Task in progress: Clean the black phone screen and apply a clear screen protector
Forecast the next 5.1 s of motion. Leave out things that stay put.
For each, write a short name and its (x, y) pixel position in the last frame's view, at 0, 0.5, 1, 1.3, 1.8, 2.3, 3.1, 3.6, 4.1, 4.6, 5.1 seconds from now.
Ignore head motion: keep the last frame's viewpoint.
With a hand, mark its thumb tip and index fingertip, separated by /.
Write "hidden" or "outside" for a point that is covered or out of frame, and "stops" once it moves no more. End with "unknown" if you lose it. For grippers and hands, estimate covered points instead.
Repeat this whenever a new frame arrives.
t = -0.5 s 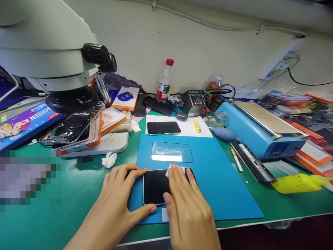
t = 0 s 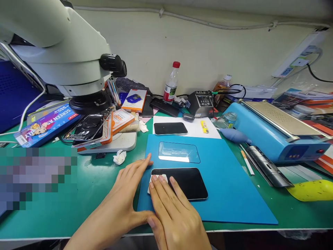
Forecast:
white cleaning wipe: (156, 182) (172, 190) (185, 179) (171, 190) (173, 193) (189, 192) (162, 175) (184, 190) (176, 193) (176, 192) (234, 191)
small white rectangular paper: (193, 209) (205, 209) (216, 210) (214, 208) stops
left hand: (146, 204)/(151, 157) (155, 212)/(154, 161) (151, 195)/(153, 159) (151, 194)/(154, 161) (153, 194)/(154, 159) (153, 194)/(154, 160) (146, 193)/(153, 159) (153, 194)/(153, 159) (153, 196)/(153, 159) (152, 196)/(152, 159) (150, 192)/(152, 162)
right hand: (150, 211)/(149, 183) (171, 219)/(166, 192) (178, 201)/(179, 176) (175, 213)/(167, 188) (175, 222)/(169, 196) (192, 221)/(185, 194) (158, 199)/(157, 174) (189, 214)/(177, 191) (182, 220)/(173, 197) (176, 215)/(169, 195) (241, 188)/(235, 181)

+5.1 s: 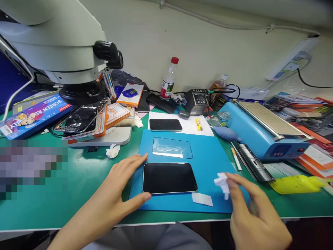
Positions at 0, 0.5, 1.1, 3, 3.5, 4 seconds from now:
white cleaning wipe: (223, 184) (227, 173) (230, 174) (227, 170) stops
clear black-edged screen protector: (172, 148) (174, 149) (172, 149) (171, 197) (180, 186) (180, 187)
left hand: (143, 185)/(146, 156) (166, 157)/(171, 145) (167, 155)/(171, 142) (149, 184)/(157, 178) (143, 206)/(137, 155) (152, 197)/(149, 159)
right hand: (229, 182)/(224, 176) (237, 174)/(228, 163) (241, 176)/(230, 166) unknown

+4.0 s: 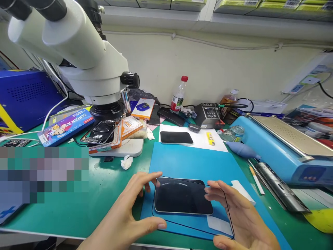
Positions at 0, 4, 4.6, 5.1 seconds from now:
clear black-edged screen protector: (193, 208) (183, 197) stops
left hand: (163, 216)/(160, 174) (156, 211)/(155, 182) (155, 206)/(156, 184) (156, 206)/(157, 184)

